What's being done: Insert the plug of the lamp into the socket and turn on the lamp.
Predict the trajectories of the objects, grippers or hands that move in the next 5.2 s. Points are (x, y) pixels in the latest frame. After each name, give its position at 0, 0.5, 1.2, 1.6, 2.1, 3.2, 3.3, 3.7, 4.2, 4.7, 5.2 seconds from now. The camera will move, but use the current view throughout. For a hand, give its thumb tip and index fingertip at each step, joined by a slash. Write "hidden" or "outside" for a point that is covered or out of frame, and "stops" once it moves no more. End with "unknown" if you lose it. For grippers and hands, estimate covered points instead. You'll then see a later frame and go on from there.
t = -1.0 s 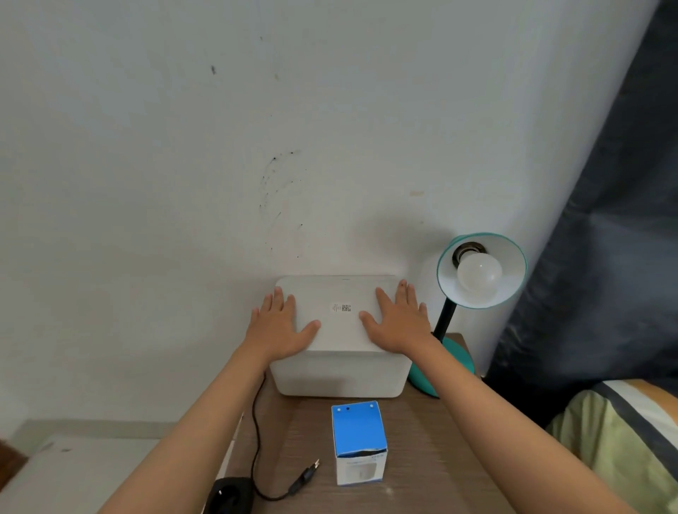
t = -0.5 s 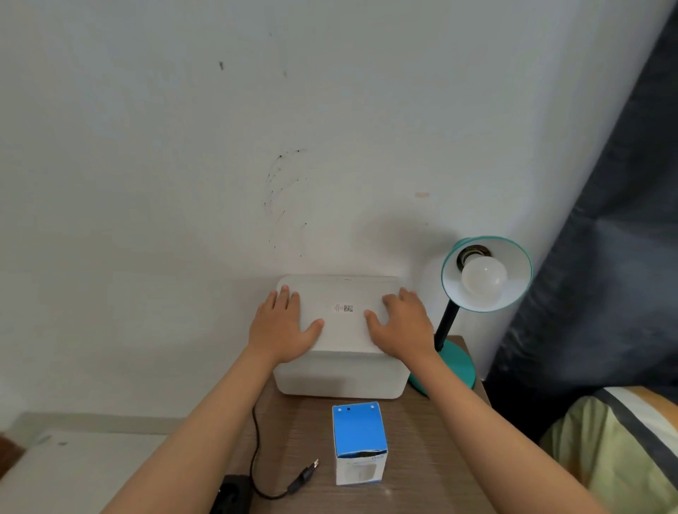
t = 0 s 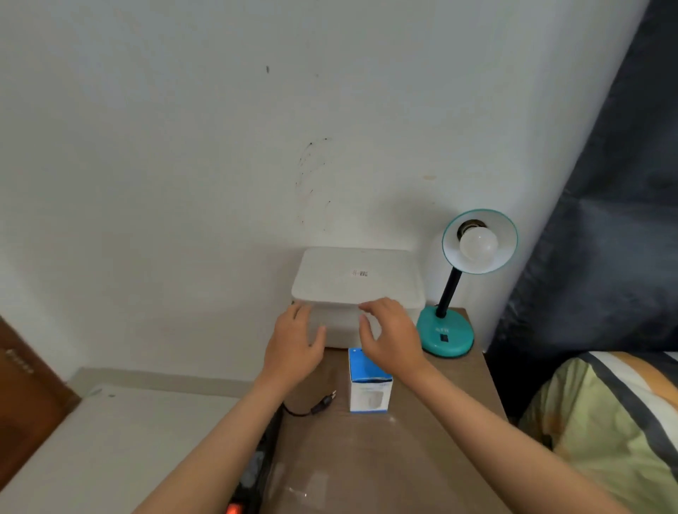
black lamp plug with cord: (323, 403) (317, 409) (302, 396) (276, 398) (265, 402) stops
left hand: (323, 326)/(310, 302) (277, 453)/(250, 420) (274, 444)/(245, 421) (274, 445)/(250, 422) (275, 445)/(253, 424) (275, 445)/(251, 422) (275, 445)/(251, 422) (279, 444)/(251, 422) (438, 433)/(429, 412) (447, 392)/(425, 358) (448, 394)/(426, 361)
right hand: (363, 317)/(361, 308) (313, 419)/(310, 397) (296, 391)/(296, 394) (270, 395)/(271, 397) (255, 406)/(259, 402) (257, 403)/(263, 402) (257, 404)/(263, 403) (299, 423)/(297, 410) (455, 399)/(452, 395) (444, 346)/(450, 330) (445, 345)/(445, 338)

